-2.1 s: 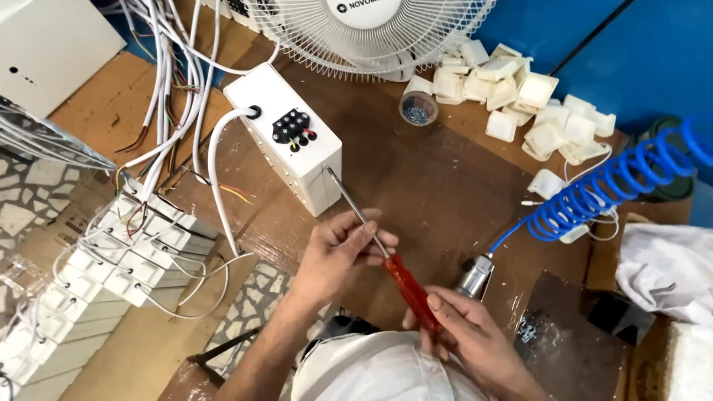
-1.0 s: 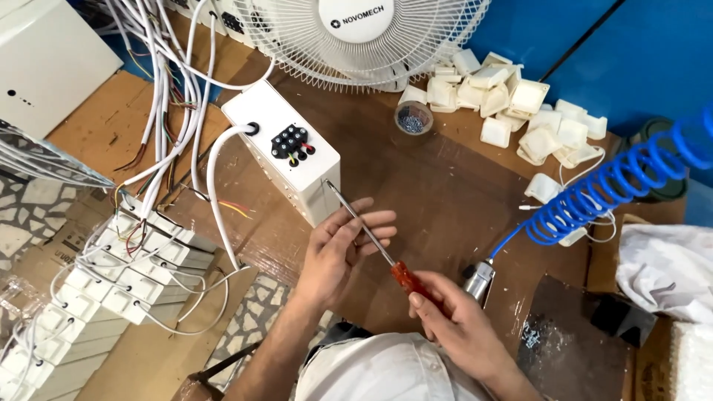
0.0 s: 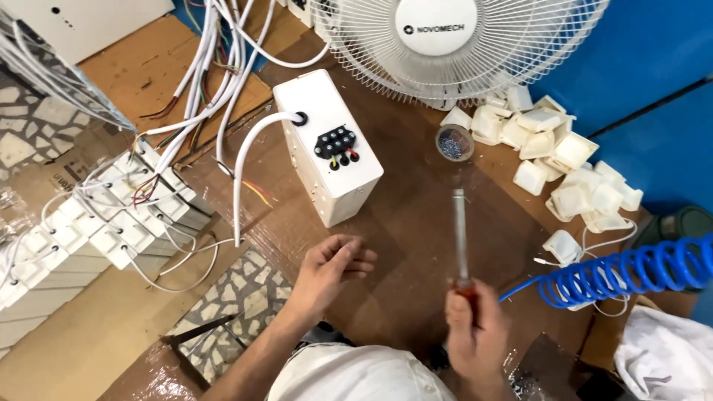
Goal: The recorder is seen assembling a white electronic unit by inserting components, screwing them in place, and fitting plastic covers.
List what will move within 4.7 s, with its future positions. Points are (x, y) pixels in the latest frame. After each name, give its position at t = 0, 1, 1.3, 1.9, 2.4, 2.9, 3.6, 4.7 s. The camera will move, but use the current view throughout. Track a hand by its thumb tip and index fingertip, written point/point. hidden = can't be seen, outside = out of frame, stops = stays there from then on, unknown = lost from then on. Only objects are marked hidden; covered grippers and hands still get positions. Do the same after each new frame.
red-handled screwdriver: (462, 273) (485, 254) (460, 250) (412, 224) (461, 231) (408, 225) (402, 214) (466, 254)
white electronic unit with terminal block and cable: (330, 145) (342, 161) (343, 165) (347, 169) (342, 167) (349, 164) (347, 164) (329, 166)
left hand: (351, 245)/(365, 245) (382, 128)/(333, 133) (384, 133)/(333, 133) (384, 133)/(332, 135) (380, 135)/(329, 136) (384, 133)/(334, 130) (382, 131)/(331, 134) (363, 159)/(324, 141)
right hand: (456, 303)/(457, 282) (454, 305)/(460, 263) (438, 304)/(438, 262) (409, 262)/(383, 244) (430, 279)/(410, 247) (405, 257)/(374, 257) (391, 258)/(361, 249) (400, 188)/(400, 170)

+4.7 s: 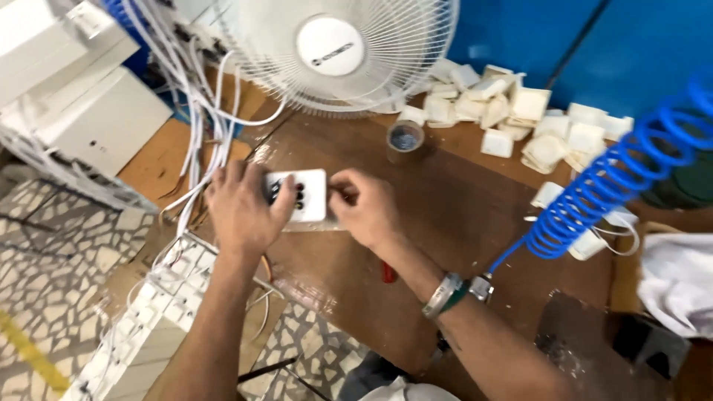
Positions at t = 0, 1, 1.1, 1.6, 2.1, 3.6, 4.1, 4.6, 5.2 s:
white electronic unit with terminal block and cable: (278, 198) (270, 199) (268, 200) (275, 195) (269, 201) (260, 226) stops
left hand: (295, 184)/(265, 180) (275, 184)/(246, 185) (273, 180)/(253, 179) (279, 180)/(262, 173) (278, 185)/(254, 179) (261, 209)/(240, 210) (259, 210)/(238, 208) (259, 215)/(244, 214) (270, 209)/(242, 203)
right hand: (333, 197)/(329, 183) (327, 204)/(329, 193) (321, 203)/(324, 196) (325, 204)/(329, 195) (321, 205)/(322, 197) (352, 208)/(360, 206) unknown

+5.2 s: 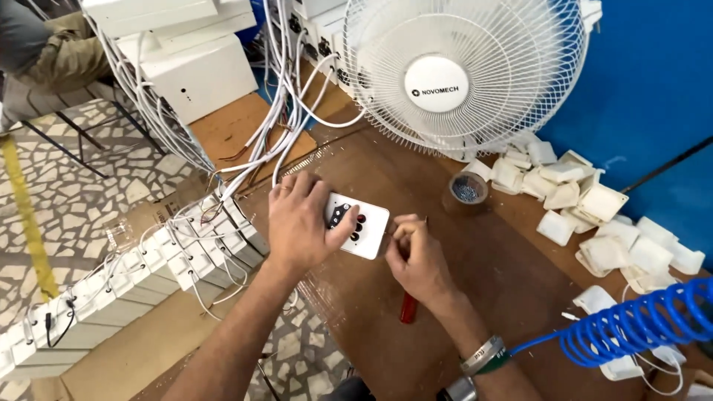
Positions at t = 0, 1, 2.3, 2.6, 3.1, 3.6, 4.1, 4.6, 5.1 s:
red-handled screwdriver: (414, 278) (414, 278) (414, 278) (414, 278) (414, 278) (422, 294) (441, 341) (436, 337) (444, 334)
white electronic unit with terminal block and cable: (340, 221) (340, 219) (317, 229) (327, 217) (377, 218) (396, 222) (386, 212) stops
left hand: (355, 211)/(330, 196) (356, 209)/(332, 194) (346, 221)/(324, 208) (356, 213)/(331, 197) (388, 217)/(372, 194) (405, 213)/(393, 193) (426, 250)/(436, 231) (392, 265)/(404, 261) (396, 268)/(405, 262)
right hand: (391, 241)/(402, 235) (389, 236)/(387, 232) (416, 243)/(410, 238) (411, 248)/(410, 233) (415, 258)/(418, 251) (417, 315)/(425, 303) (450, 366)/(453, 342) (450, 366)/(452, 339) (459, 364)/(463, 333)

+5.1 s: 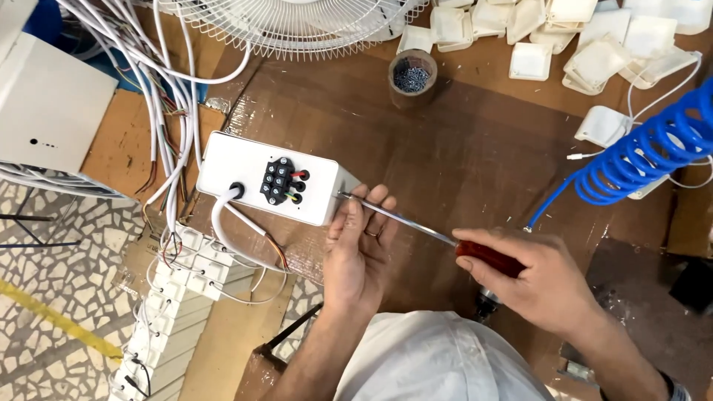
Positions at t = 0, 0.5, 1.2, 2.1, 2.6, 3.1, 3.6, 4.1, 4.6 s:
red-handled screwdriver: (443, 239) (454, 241) (462, 229) (458, 231) (452, 234) (458, 233) (453, 244) (446, 254) (413, 196)
left hand: (353, 207)/(362, 190) (367, 208)/(373, 196) (380, 208)/(385, 204) (383, 210)/(391, 200) (379, 208)/(392, 197) (382, 206)/(396, 194) (372, 208)/(387, 185) (367, 207)/(381, 190) (292, 119)/(283, 106)
right hand: (469, 270)/(460, 236) (497, 274)/(486, 235) (515, 278)/(531, 225) (507, 272)/(515, 250) (507, 277)/(512, 252) (504, 280)/(511, 230) (499, 273)/(490, 235) (455, 280)/(451, 272) (344, 191)/(350, 162)

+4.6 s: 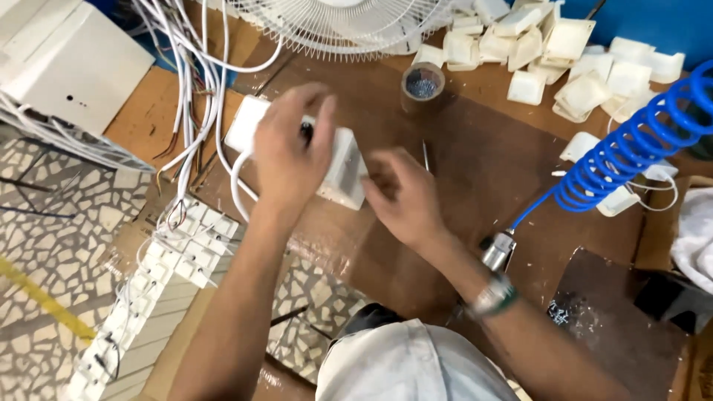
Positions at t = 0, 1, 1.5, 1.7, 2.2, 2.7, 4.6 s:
white electronic unit with terminal block and cable: (296, 148) (277, 133) (280, 146) (276, 147) (278, 147) (275, 150) (326, 140)
left hand: (335, 108)/(330, 96) (310, 110)/(319, 96) (308, 115)/(316, 102) (309, 117)/(315, 104) (305, 118)/(313, 102) (301, 117)/(310, 104) (358, 128)/(362, 110)
right hand: (362, 184)/(371, 160) (337, 165)/(337, 153) (333, 159)/(343, 142) (336, 165)/(339, 151) (338, 168)/(348, 150) (334, 170)/(350, 146) (343, 164)/(346, 146)

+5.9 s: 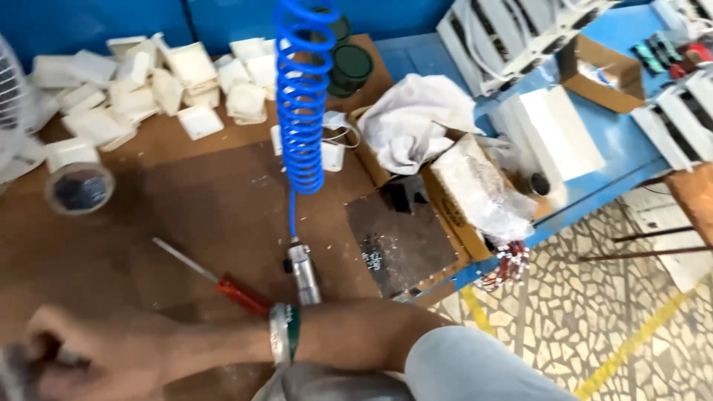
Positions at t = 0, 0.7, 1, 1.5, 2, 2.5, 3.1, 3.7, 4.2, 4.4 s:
red-handled screwdriver: (216, 280) (216, 280) (216, 280) (216, 280) (216, 280) (196, 302) outside outside outside outside
right hand: (55, 383)/(41, 349) (69, 372)/(70, 356) (48, 389)/(32, 390) (36, 384)/(36, 371) (43, 387)/(23, 377) (209, 337)/(204, 306) outside outside outside outside

